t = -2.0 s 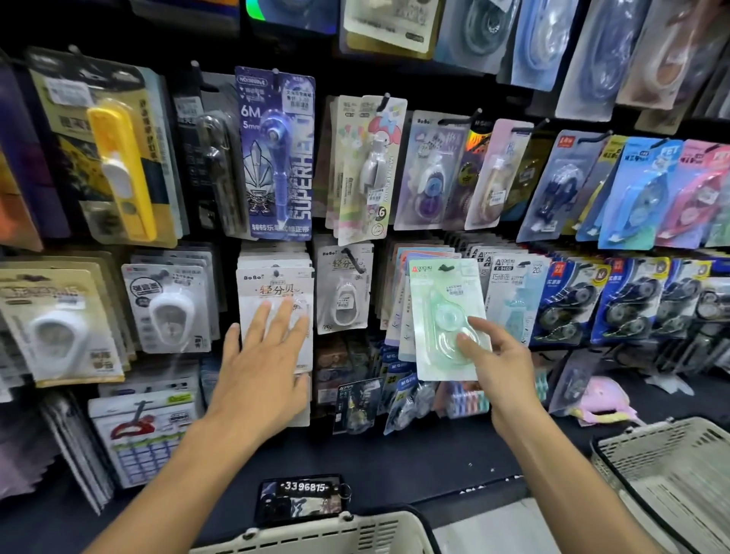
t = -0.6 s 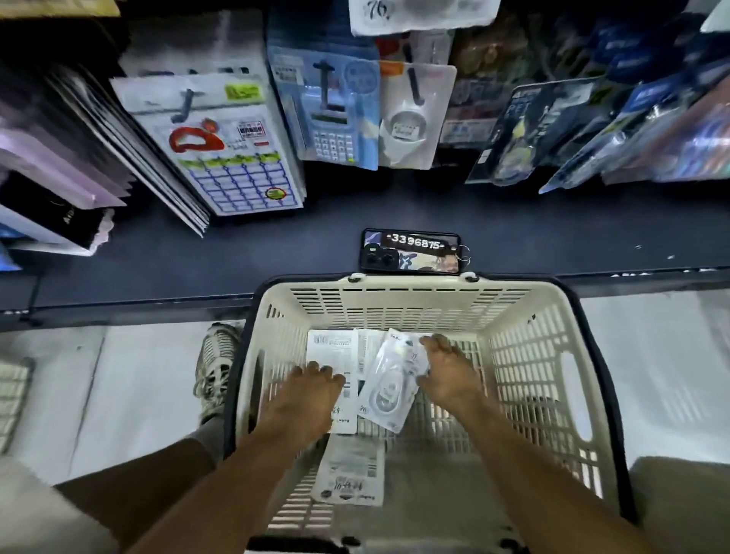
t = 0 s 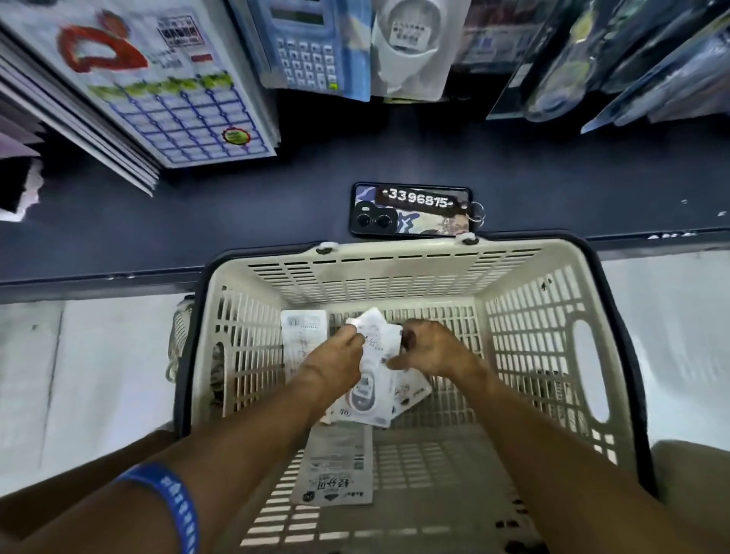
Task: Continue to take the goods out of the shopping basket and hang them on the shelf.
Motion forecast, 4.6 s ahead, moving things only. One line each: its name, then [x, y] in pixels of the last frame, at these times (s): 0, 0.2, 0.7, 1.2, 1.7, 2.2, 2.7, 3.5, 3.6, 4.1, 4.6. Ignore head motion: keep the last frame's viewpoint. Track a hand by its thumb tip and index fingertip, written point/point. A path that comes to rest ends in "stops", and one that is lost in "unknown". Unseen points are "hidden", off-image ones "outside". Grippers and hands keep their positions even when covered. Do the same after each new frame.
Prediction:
bunch of white correction tape packs: [365, 371] [356, 378] [354, 350] [350, 359] [339, 361] [331, 395] hidden hidden hidden hidden hidden
white correction tape pack: [335, 464] [335, 464] [335, 464] [335, 464] [324, 475] [433, 374] hidden hidden hidden hidden hidden
left hand: [330, 370]/[344, 360] [313, 373]/[327, 366] [364, 343]/[362, 328] [353, 377]/[357, 358] [342, 379]/[338, 348] [344, 389]/[354, 360] unknown
right hand: [385, 366]/[391, 345] [364, 386]/[366, 366] [398, 359]/[391, 340] [376, 367]/[365, 354] [353, 472]/[331, 435] [438, 334]/[428, 339] unknown

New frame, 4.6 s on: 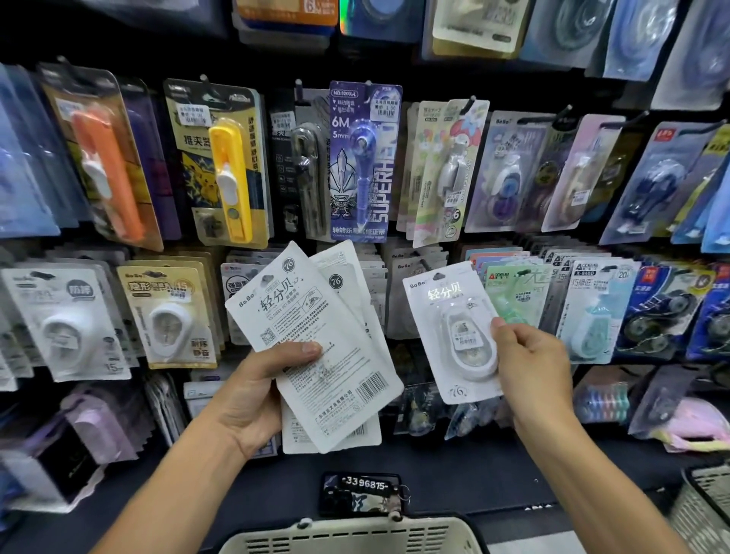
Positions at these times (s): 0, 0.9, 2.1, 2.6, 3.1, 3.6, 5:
bunch of white correction tape packs: [319, 348] [332, 429] [329, 394] [337, 345] [360, 364] [364, 323] [353, 311]
white correction tape pack: [456, 334] [423, 299] [423, 299] hidden hidden hidden hidden
white correction tape pack: hidden [367, 366] [366, 320] [443, 326] [417, 305] stops
white correction tape pack: hidden hidden hidden hidden hidden [453, 340] [459, 318]
left hand: [318, 359]/[326, 326] [371, 388]/[359, 352] [356, 338]/[348, 324] [345, 312]/[342, 305] [363, 312]/[372, 322] [372, 338]/[361, 258] [350, 358]/[370, 305]
right hand: [496, 317]/[487, 351] [382, 369]/[383, 367] [356, 381]/[384, 338] [465, 373]/[456, 366] [374, 419]/[407, 331] [446, 342]/[454, 317] [476, 333]/[483, 307]

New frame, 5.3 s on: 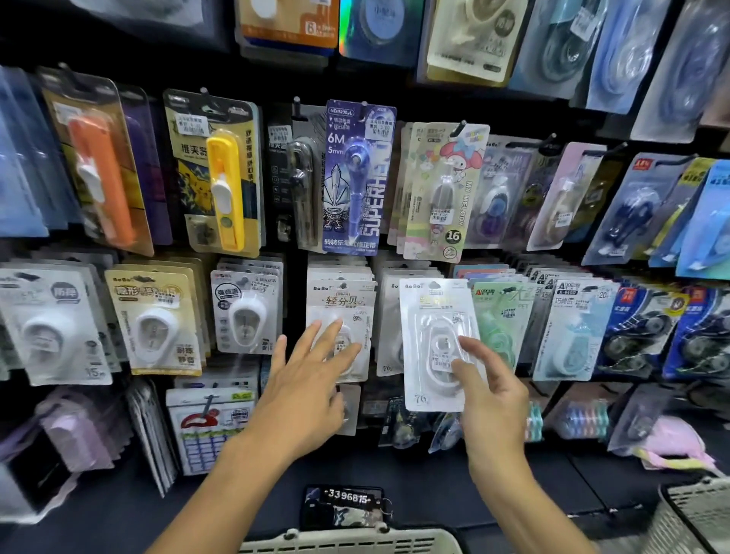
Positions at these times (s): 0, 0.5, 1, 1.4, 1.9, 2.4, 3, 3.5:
white correction tape pack: [439, 345] [432, 345] [416, 327] [410, 330] stops
left hand: [342, 381]/[358, 324] [342, 384]/[359, 324] [340, 378]/[355, 319] [350, 380]/[359, 318] [271, 353]/[254, 289] [157, 335]/[125, 292] [9, 332]/outside [14, 356]/outside
right hand: [451, 359]/[456, 335] [448, 360]/[449, 341] [404, 375]/[392, 328] [478, 368]/[470, 331] [404, 379]/[390, 365] [268, 410]/[250, 394] [186, 392]/[164, 335] [209, 387]/[194, 321]

